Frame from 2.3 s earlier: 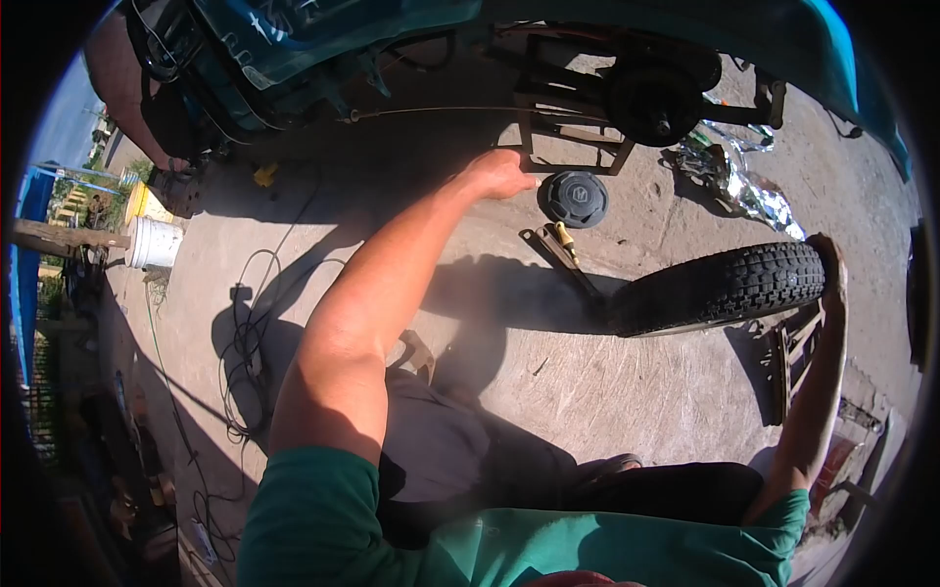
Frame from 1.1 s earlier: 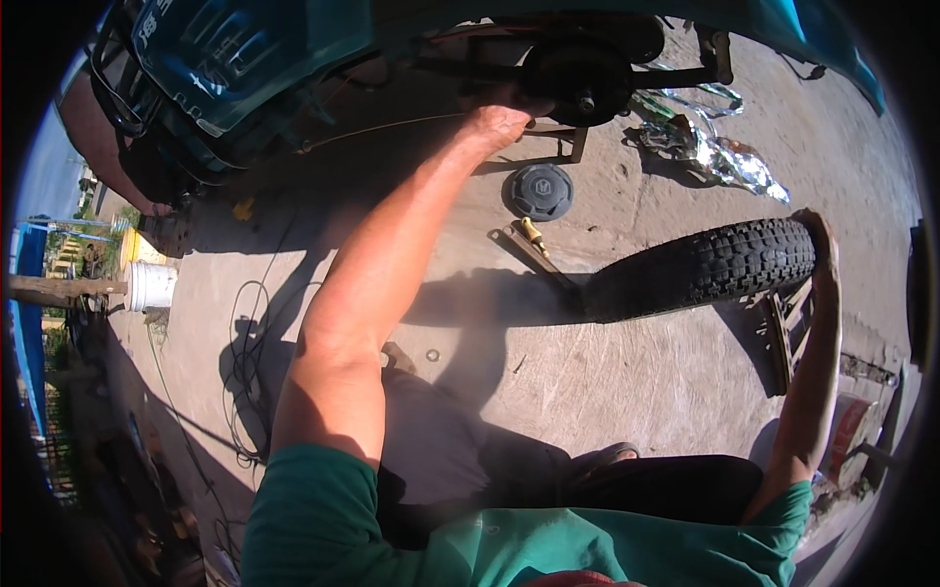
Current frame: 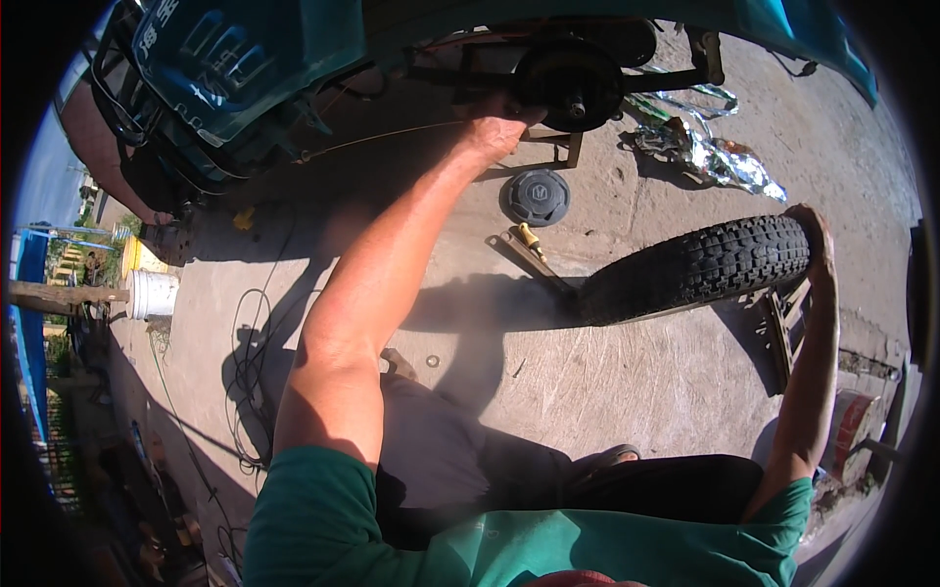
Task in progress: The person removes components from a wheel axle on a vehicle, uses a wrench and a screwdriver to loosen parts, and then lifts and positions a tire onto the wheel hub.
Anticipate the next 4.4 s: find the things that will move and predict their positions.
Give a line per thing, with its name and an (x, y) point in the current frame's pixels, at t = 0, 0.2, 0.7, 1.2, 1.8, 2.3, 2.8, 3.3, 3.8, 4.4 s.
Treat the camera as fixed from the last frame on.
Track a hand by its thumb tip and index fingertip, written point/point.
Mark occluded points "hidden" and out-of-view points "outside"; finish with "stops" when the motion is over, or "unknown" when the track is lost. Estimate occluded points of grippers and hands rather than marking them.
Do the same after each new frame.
wheel with black treaded tire: (698, 269) (697, 269) (698, 268) (697, 267) (698, 268) (695, 266) (687, 267) (694, 267) (690, 263) (679, 260)
left hand: (546, 112)/(529, 109) (544, 114)/(529, 112) (544, 109)/(536, 116) (547, 111)/(532, 113) (547, 120)/(532, 112) (533, 121)/(533, 135) (531, 122)/(523, 136) (549, 88)/(548, 45) (550, 94)/(541, 58) (532, 94)/(530, 64)
right hand: (801, 216)/(792, 213) (799, 214)/(790, 217) (807, 211)/(795, 214) (803, 209)/(792, 214) (801, 209)/(791, 213) (803, 208)/(791, 208) (795, 207)/(784, 207) (803, 205)/(792, 215) (798, 200)/(785, 202) (784, 197)/(774, 195)

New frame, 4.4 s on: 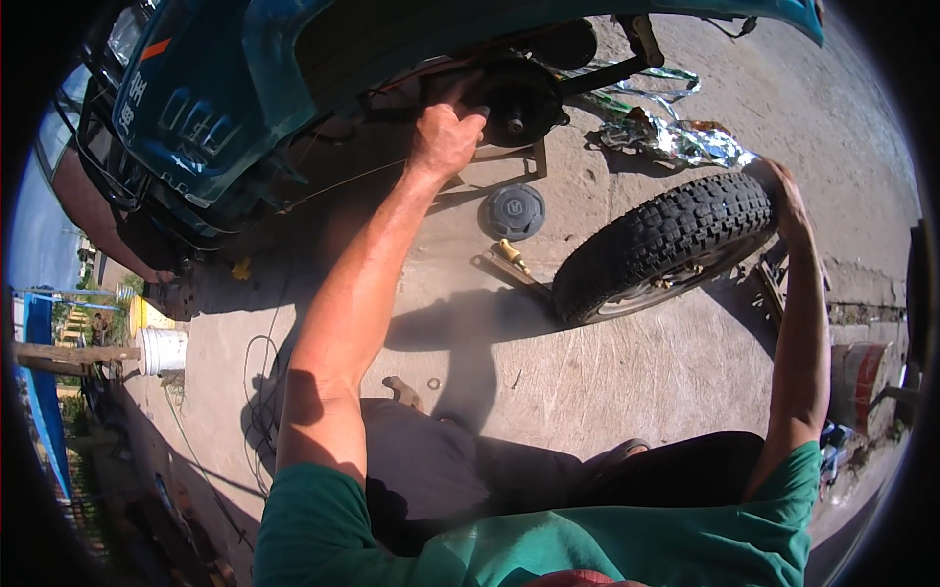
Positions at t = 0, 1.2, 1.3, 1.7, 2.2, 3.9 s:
wheel with black treaded tire: (667, 247) (675, 246) (674, 247) (655, 235) (625, 289) (670, 270)
left hand: (482, 112)/(477, 83) (489, 108)/(479, 70) (490, 109)/(480, 70) (456, 123)/(447, 85) (461, 180)/(452, 179) (433, 210)/(426, 201)
right hand: (762, 159)/(753, 160) (771, 159)/(767, 158) (771, 160)/(767, 158) (754, 141)/(749, 132) (541, 245)/(539, 221) (766, 180)/(760, 194)

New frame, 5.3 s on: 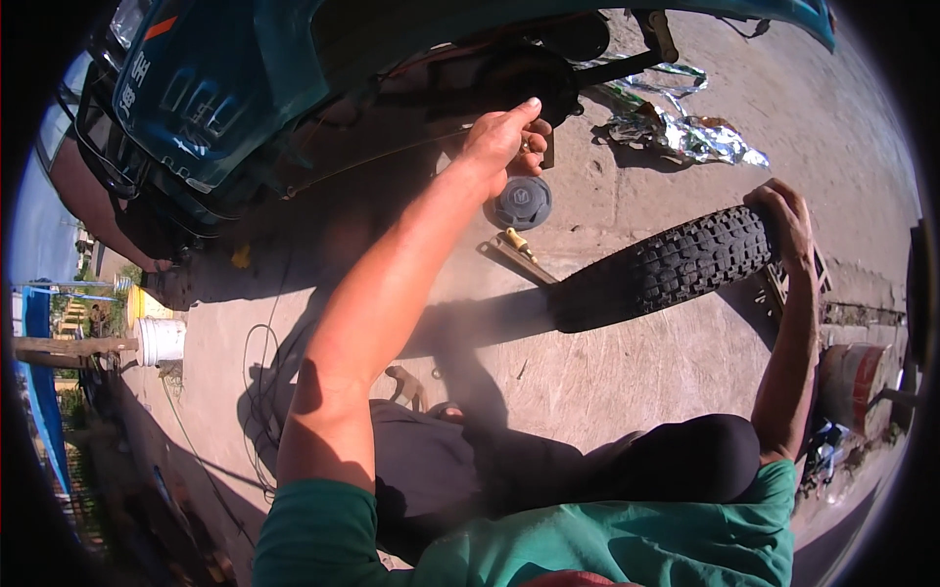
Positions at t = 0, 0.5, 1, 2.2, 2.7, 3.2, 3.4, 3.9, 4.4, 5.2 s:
wheel with black treaded tire: (667, 267) (668, 267) hidden (692, 293) (715, 328) (712, 355) (711, 355) (710, 349) (709, 334) (709, 334)
small metal axle key: hidden hidden hidden hidden hidden hidden hidden hidden (577, 228) (555, 242)
left hand: (537, 99)/(545, 131) (536, 102)/(539, 133) (535, 101)/(534, 132) (537, 107)/(536, 146) (476, 199)/(467, 217) (452, 298)/(443, 312) (448, 300)/(439, 314) (465, 299)/(455, 312) (388, 370)/(387, 384) (386, 381)/(382, 392)

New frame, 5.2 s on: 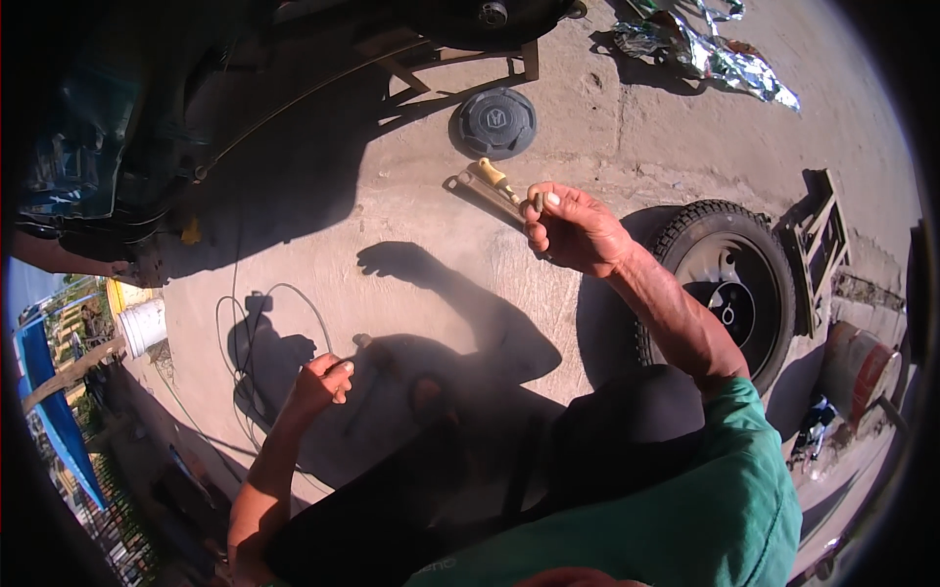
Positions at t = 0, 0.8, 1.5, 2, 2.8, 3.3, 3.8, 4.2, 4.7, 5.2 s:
round gray hub cap: (495, 122) (495, 122) (495, 122) (495, 122) (495, 122) (495, 122) (495, 122) (498, 124) (502, 128) (547, 138)
small metal axle key: (538, 203) (552, 233) (545, 202) (550, 205) hidden hidden hidden hidden hidden hidden
handful of brass nuts: hidden hidden hidden (338, 384) (386, 361) hidden hidden hidden hidden hidden
left hand: (347, 368)/(345, 378) (354, 375)/(349, 378) (354, 366)/(351, 374) (348, 379)/(351, 379) (383, 363)/(391, 352) (562, 368)/(565, 342) (456, 159)/(442, 160) (486, 136)/(451, 122) (496, 129)/(455, 108) (580, 202)/(576, 178)
right hand: (550, 194)/(533, 198) (565, 228)/(547, 225) (556, 193)/(545, 200) (559, 212)/(552, 209) (540, 364)/(536, 371) (576, 318)/(548, 342) (673, 330)/(673, 326) stops

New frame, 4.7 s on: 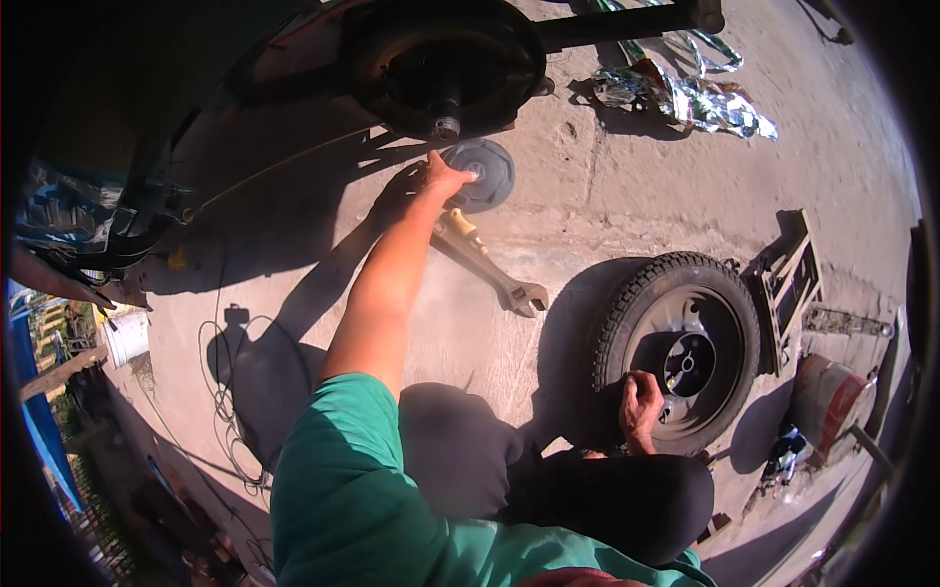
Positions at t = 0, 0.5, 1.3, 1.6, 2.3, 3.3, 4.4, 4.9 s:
round gray hub cap: (477, 175) (520, 188) (520, 188) (522, 190) (586, 231) stops
large adjustable wrench: (495, 274) (495, 274) (495, 274) (495, 274) hidden (471, 288) (397, 242) (375, 207)
left hand: (472, 176)/(433, 153) (548, 252)/(546, 228) (493, 237)/(480, 224) (513, 194)/(488, 159) (560, 286)/(568, 262) (481, 299)/(490, 281) (410, 222)/(431, 222) (419, 186)/(408, 193)

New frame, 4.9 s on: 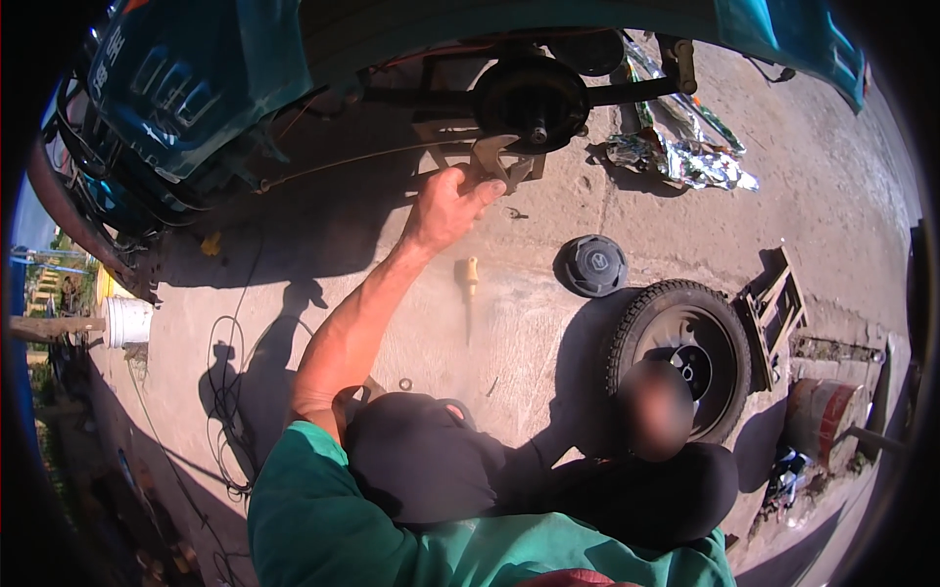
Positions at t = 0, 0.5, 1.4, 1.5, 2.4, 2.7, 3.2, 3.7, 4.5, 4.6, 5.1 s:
large adjustable wrench: (461, 195) (455, 194) (440, 159) (446, 157) (436, 155) (433, 151) (424, 138) (440, 160) (436, 161) (432, 161) (411, 145)
left hand: (497, 184)/(482, 193) (493, 180)/(478, 194) (490, 156)/(469, 160) (501, 154)/(474, 156) (491, 151)/(454, 159) (495, 149)/(452, 152) (494, 144)/(448, 142) (495, 159)/(470, 166) (486, 157)/(457, 167) (487, 158)/(455, 174) (482, 146)/(438, 147)

